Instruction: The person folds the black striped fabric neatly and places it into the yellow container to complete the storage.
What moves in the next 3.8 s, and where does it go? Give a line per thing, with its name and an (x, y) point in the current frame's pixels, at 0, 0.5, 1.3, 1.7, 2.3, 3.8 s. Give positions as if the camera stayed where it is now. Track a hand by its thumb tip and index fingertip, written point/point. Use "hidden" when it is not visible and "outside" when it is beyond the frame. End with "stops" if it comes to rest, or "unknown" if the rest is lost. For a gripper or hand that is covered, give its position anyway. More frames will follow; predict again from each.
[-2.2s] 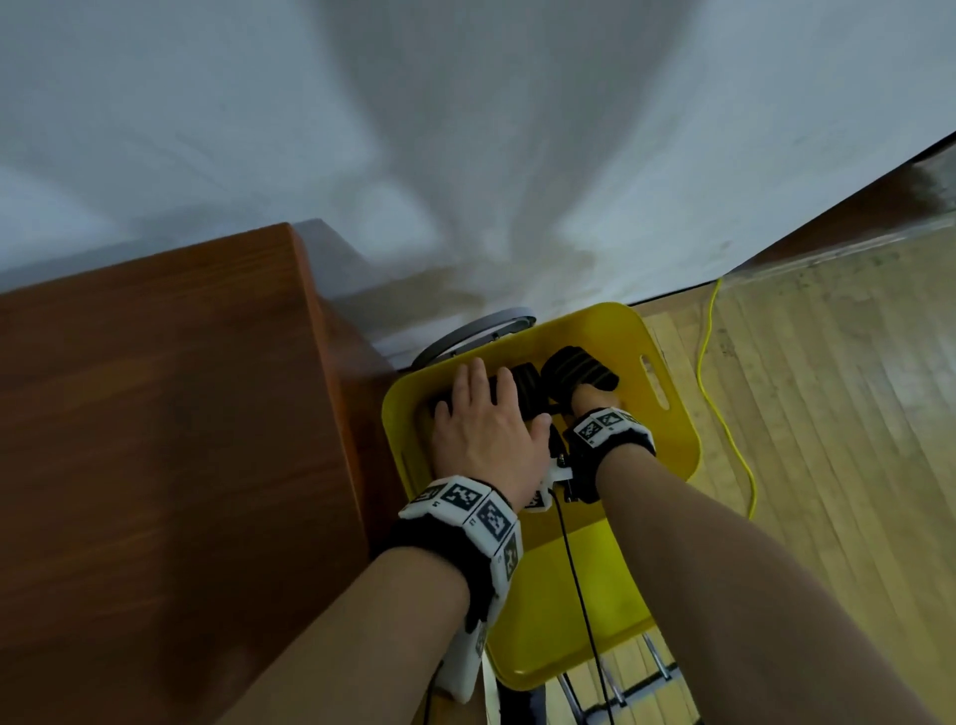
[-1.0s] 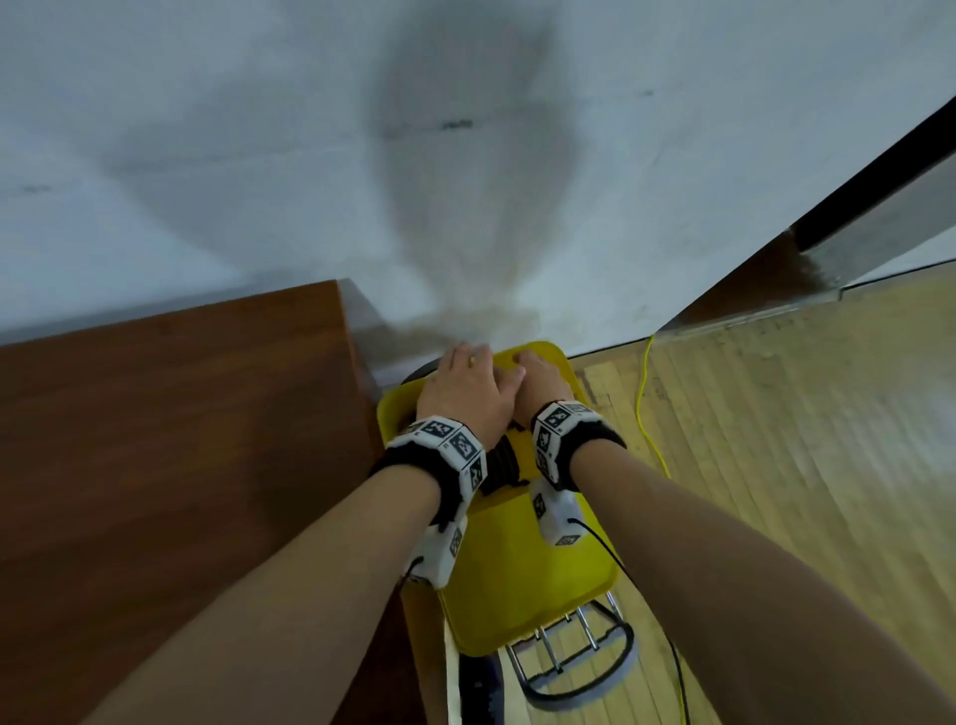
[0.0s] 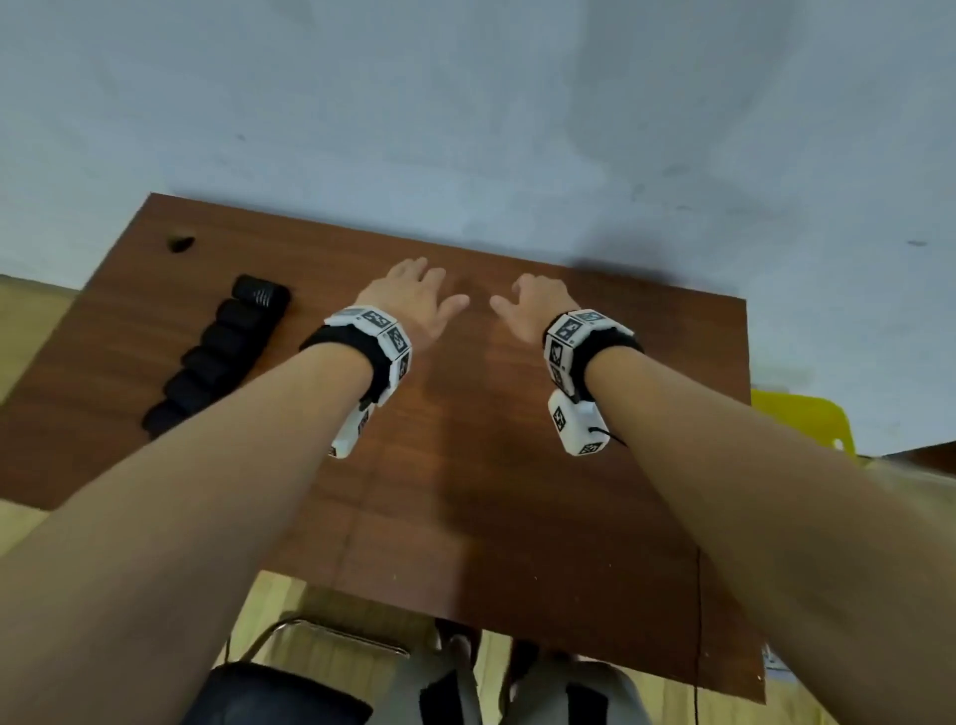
rolled black striped fabric: (261, 293) (261, 293) (256, 290) (237, 292) (253, 297) (360, 333)
rolled black striped fabric: (245, 317) (245, 317) (256, 319) (245, 321) (245, 329) (346, 362)
rolled black striped fabric: (227, 341) (227, 341) (227, 341) (227, 341) (235, 354) (335, 388)
rolled black striped fabric: (208, 366) (208, 366) (208, 366) (208, 366) (225, 377) (326, 417)
rolled black striped fabric: (188, 392) (188, 392) (188, 392) (188, 392) (220, 407) (330, 451)
rolled black striped fabric: (166, 420) (166, 420) (166, 420) (166, 420) (200, 438) (318, 488)
left hand: (458, 293)/(433, 268) (329, 291)/(318, 267) (251, 312)/(220, 315) (208, 316)/(218, 303) (196, 335)/(221, 326) (333, 471)/(299, 401)
right hand: (491, 294)/(518, 290) (377, 282)/(405, 274) (255, 297)/(272, 288) (211, 316)/(240, 269) (222, 358)/(240, 302) (323, 418)/(340, 337)

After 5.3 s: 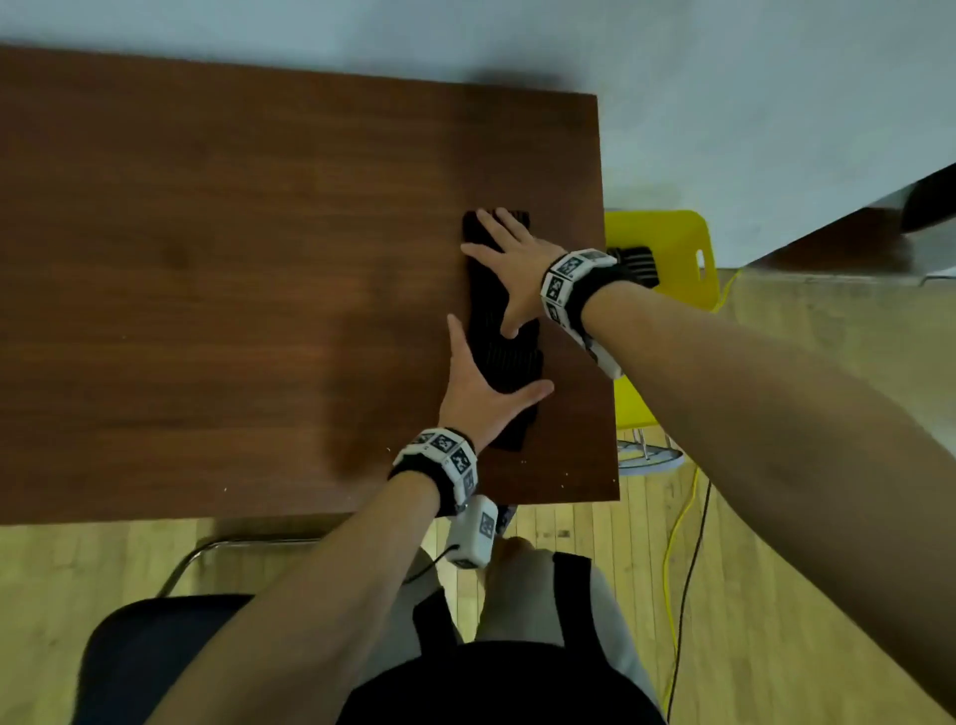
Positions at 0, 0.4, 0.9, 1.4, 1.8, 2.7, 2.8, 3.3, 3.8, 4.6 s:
rolled black striped fabric: (496, 230) (501, 230) (506, 231) (580, 199) (774, 216) (725, 247) (706, 249) (637, 262) (611, 286) (678, 251)
rolled black striped fabric: (490, 272) (506, 265) (510, 263) (513, 251) (717, 205) (678, 247) (665, 248) (603, 256) (581, 284) hidden
left hand: (546, 372)/(453, 314) (469, 259)/(443, 252) (503, 260)/(462, 226) (505, 238)/(470, 240) (690, 210)/(669, 200) (655, 242)/(642, 233) (645, 244)/(628, 236) (589, 261)/(578, 259) (568, 285)/(559, 286) (689, 194)/(681, 207)
right hand: (507, 338)/(468, 242) (526, 212)/(535, 178) (510, 245)/(516, 225) (578, 212)/(592, 197) (769, 234)/(771, 208) (733, 251)/(731, 247) (713, 252)/(713, 249) (650, 266)/(649, 263) (622, 286)/(625, 286) (689, 226)/(690, 241)

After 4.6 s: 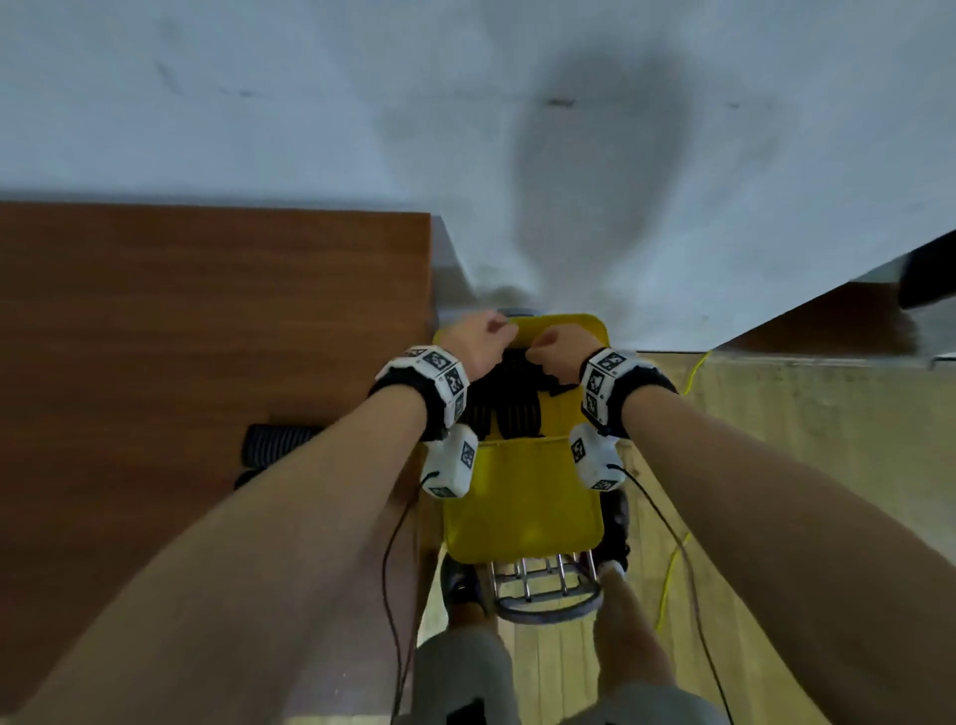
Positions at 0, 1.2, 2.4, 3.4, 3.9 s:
rolled black striped fabric: (281, 445) (287, 444) (363, 402) (612, 376) (580, 362)
rolled black striped fabric: (248, 480) (273, 495) (264, 424) (490, 380) (493, 365)
left hand: (509, 322)/(507, 334) (230, 493)/(231, 476) (251, 451)/(249, 408) (482, 383)/(468, 368) (491, 367)/(477, 357)
right hand: (526, 352)/(529, 368) (281, 471)/(320, 430) (354, 436)/(393, 409) (621, 392)/(641, 374) (595, 367)/(611, 354)

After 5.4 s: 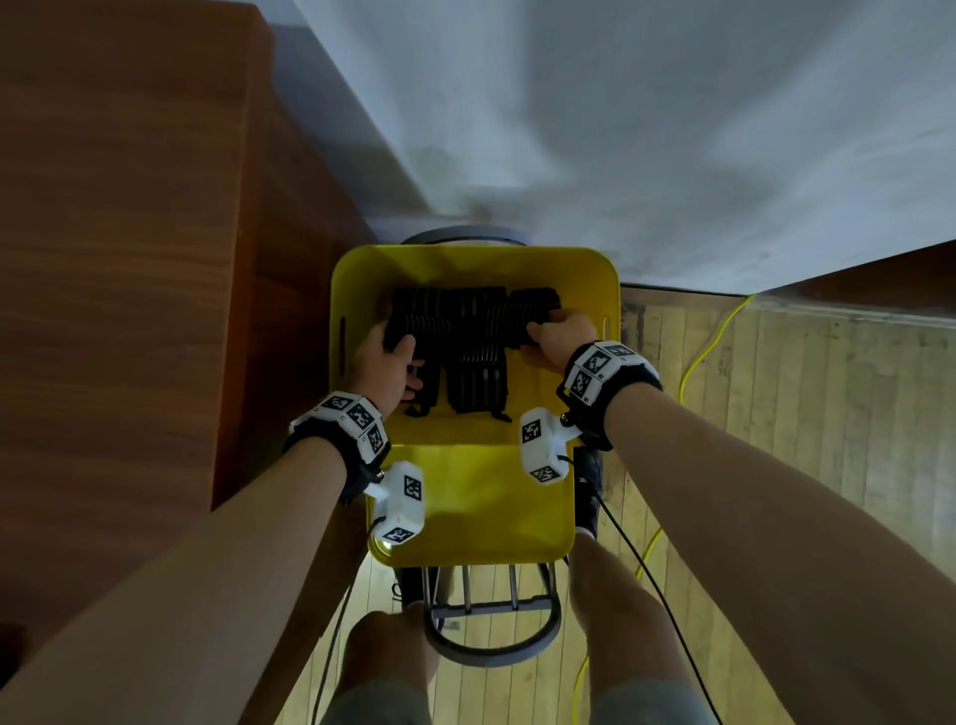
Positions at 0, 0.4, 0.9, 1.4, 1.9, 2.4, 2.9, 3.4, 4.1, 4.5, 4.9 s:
rolled black striped fabric: (520, 317) (477, 314) (477, 311) (474, 308) (477, 308) hidden hidden hidden hidden hidden hidden
rolled black striped fabric: (423, 329) (427, 311) (403, 305) (404, 301) (418, 304) (411, 310) (415, 308) (416, 306) (416, 298) stops
left hand: (406, 336)/(403, 323) (417, 312)/(400, 284) (405, 321)/(369, 298) (396, 329)/(379, 296) (412, 334)/(399, 288) (396, 329)/(406, 305) (405, 325)/(403, 296) (406, 330)/(413, 308) (426, 342)/(427, 317) (137, 443)/(219, 396) outside
right hand: (531, 331)/(538, 327) (505, 312)/(520, 304) (495, 312)/(509, 300) (482, 310)/(509, 305) (507, 299)/(522, 307) (413, 307)/(420, 292) (419, 315)/(431, 303) (430, 317)/(429, 312) (461, 341)/(453, 324) (326, 421)/(362, 448) outside

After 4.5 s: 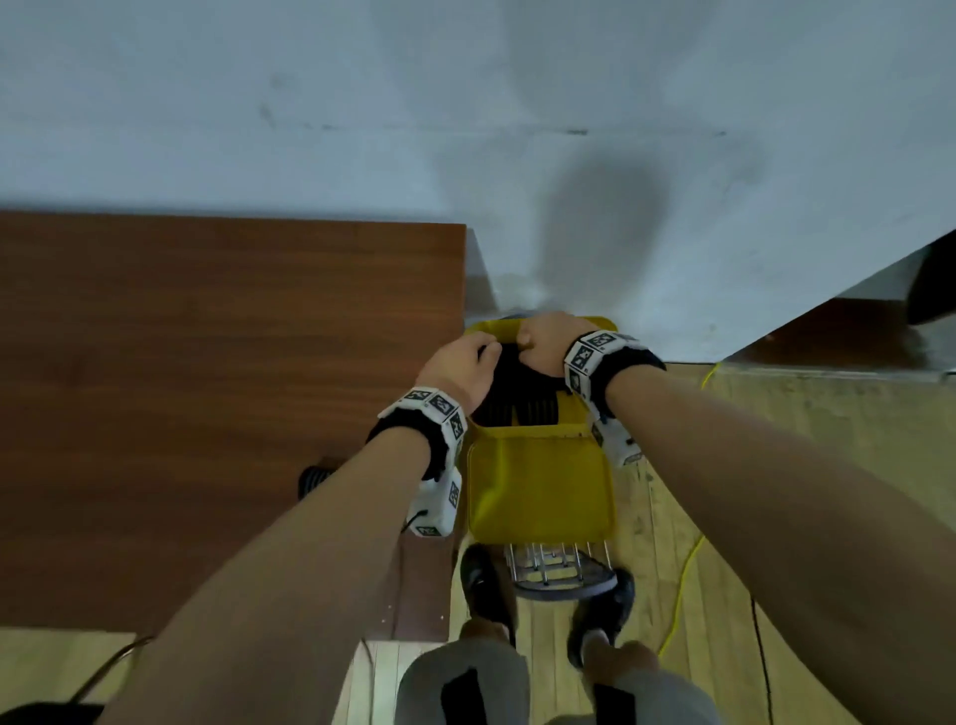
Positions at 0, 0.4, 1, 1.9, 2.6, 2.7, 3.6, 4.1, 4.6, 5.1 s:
rolled black striped fabric: (315, 481) (315, 481) (336, 494) (595, 369) (617, 385) (612, 389) (554, 390) (576, 387) (568, 410) (573, 399)
rolled black striped fabric: (322, 537) (322, 537) (317, 545) (467, 414) (520, 411) (515, 406) (507, 402) (530, 408) (536, 416) (541, 392)
left hand: (489, 340)/(490, 341) (319, 415)/(319, 414) (318, 547)/(295, 501) (464, 413)/(454, 400) (518, 402)/(508, 387) (513, 399)/(504, 384) (503, 393)/(493, 384) (531, 402)/(519, 394) (539, 409)/(524, 401) (542, 393)/(530, 387)
right hand: (521, 353)/(536, 360) (457, 427)/(473, 438) (337, 514)/(365, 475) (603, 373)/(606, 380) (621, 382)/(630, 387) (616, 386)/(624, 390) (557, 393)/(569, 391) (575, 389)/(578, 378) (563, 404)/(571, 399) (548, 364)/(561, 379)

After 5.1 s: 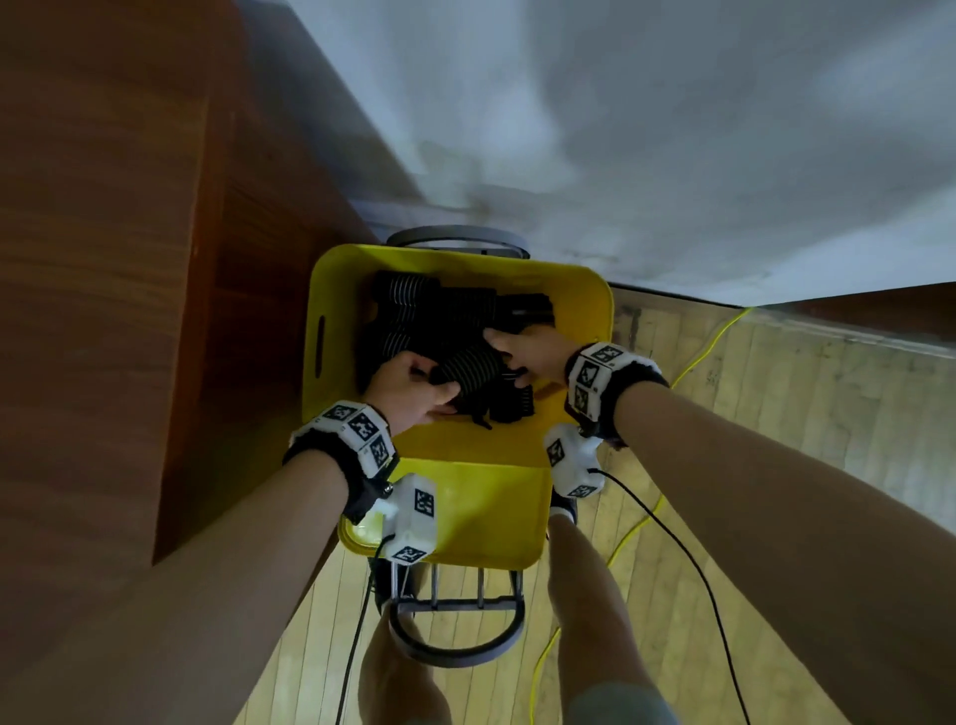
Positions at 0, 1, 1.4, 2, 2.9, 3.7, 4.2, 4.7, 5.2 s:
rolled black striped fabric: (468, 369) (459, 388) stops
left hand: (457, 390)/(441, 372) (439, 375)/(429, 351) (437, 372)/(429, 349) (407, 348)/(405, 326) (403, 361)/(410, 337) (403, 354)/(398, 337) (418, 401)/(420, 366) (429, 559)/(425, 537) (434, 505)/(419, 464)
right hand: (480, 335)/(503, 353) (532, 388)/(540, 370) (531, 392)/(542, 350) (503, 341)/(513, 345) (412, 323)/(429, 318) (425, 321)/(434, 297) (432, 407)/(439, 413) (430, 586)/(444, 529) (444, 574)/(445, 491)

